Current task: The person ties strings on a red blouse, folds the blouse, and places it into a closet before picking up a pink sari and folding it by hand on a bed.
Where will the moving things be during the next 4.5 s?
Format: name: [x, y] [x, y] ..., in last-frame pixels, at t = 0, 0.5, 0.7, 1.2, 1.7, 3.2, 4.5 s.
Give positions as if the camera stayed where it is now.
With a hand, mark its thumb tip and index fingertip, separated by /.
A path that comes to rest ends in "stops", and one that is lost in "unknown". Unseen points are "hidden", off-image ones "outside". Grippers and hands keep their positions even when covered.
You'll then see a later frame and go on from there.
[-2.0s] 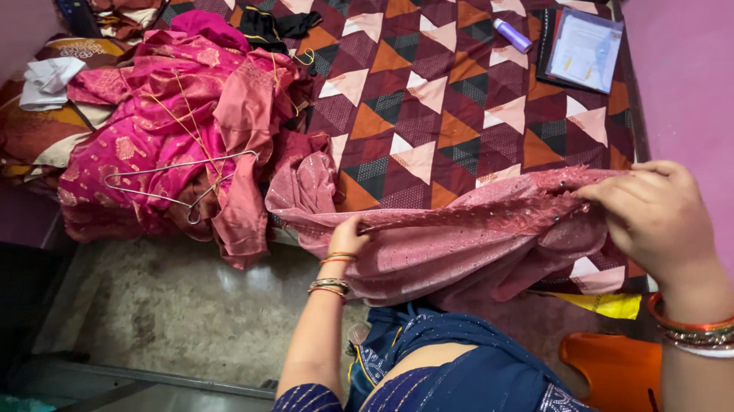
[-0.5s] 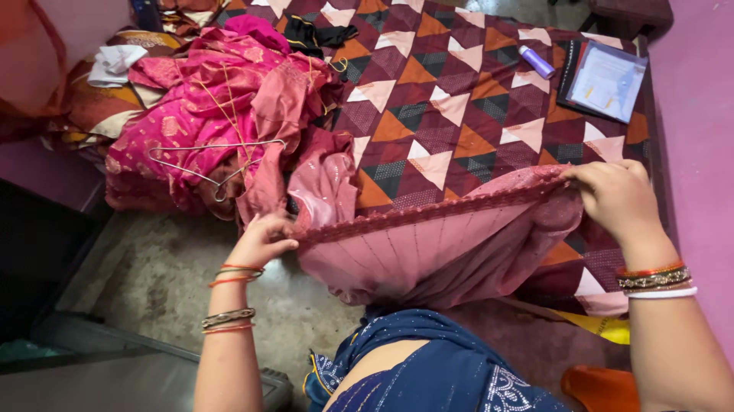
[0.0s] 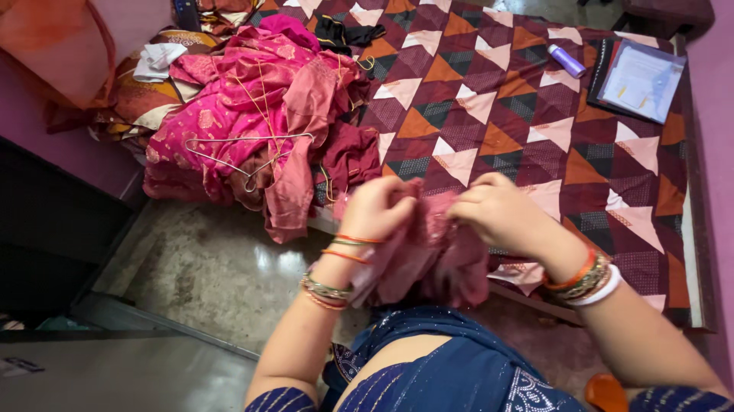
dusty pink sari with lace border: [424, 252] [419, 255] [412, 266] [434, 239] [533, 197] [533, 201] [564, 189]
left hand: [408, 201]/[403, 193] [424, 207]/[425, 197] [422, 216]/[432, 203] [394, 239]/[388, 213] [360, 241]/[361, 232] [360, 230]/[355, 226] [432, 263]/[439, 216]
right hand: [473, 221]/[456, 218] [450, 210]/[443, 197] [443, 215]/[430, 197] [515, 191]/[489, 180] [670, 140]/[660, 119] [676, 140]/[663, 121] [698, 130]/[685, 111]

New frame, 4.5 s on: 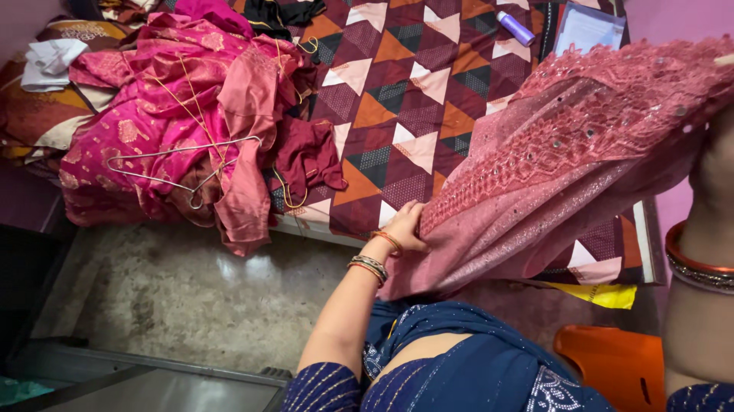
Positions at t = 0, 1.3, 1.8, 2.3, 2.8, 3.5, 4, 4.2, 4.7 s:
dusty pink sari with lace border: [556, 166] hidden [530, 173] [469, 192] [382, 189] [413, 157] [445, 156] [449, 148] [466, 129]
left hand: [428, 252]/[427, 204] [352, 271]/[348, 269] [361, 216]/[363, 231] [260, 196]/[254, 194] [74, 203]/[59, 195] [257, 94]/[244, 95] [386, 145]/[377, 147] [399, 144]/[389, 148] [457, 160]/[456, 149]

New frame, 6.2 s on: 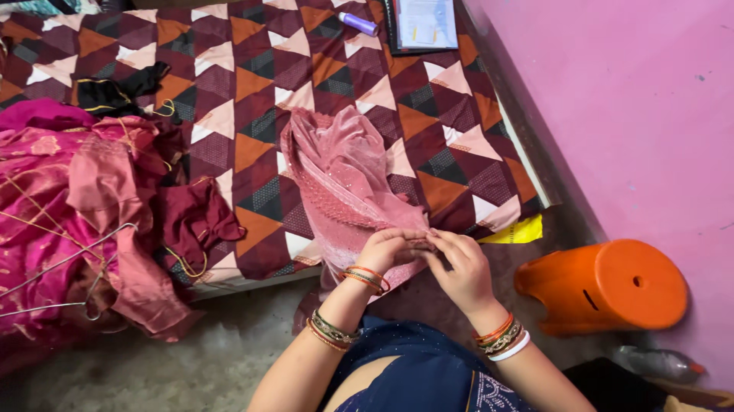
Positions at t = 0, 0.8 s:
left hand: [406, 240]/[425, 235] [369, 248]/[386, 244]
right hand: [427, 253]/[430, 235] [428, 287]/[419, 278]

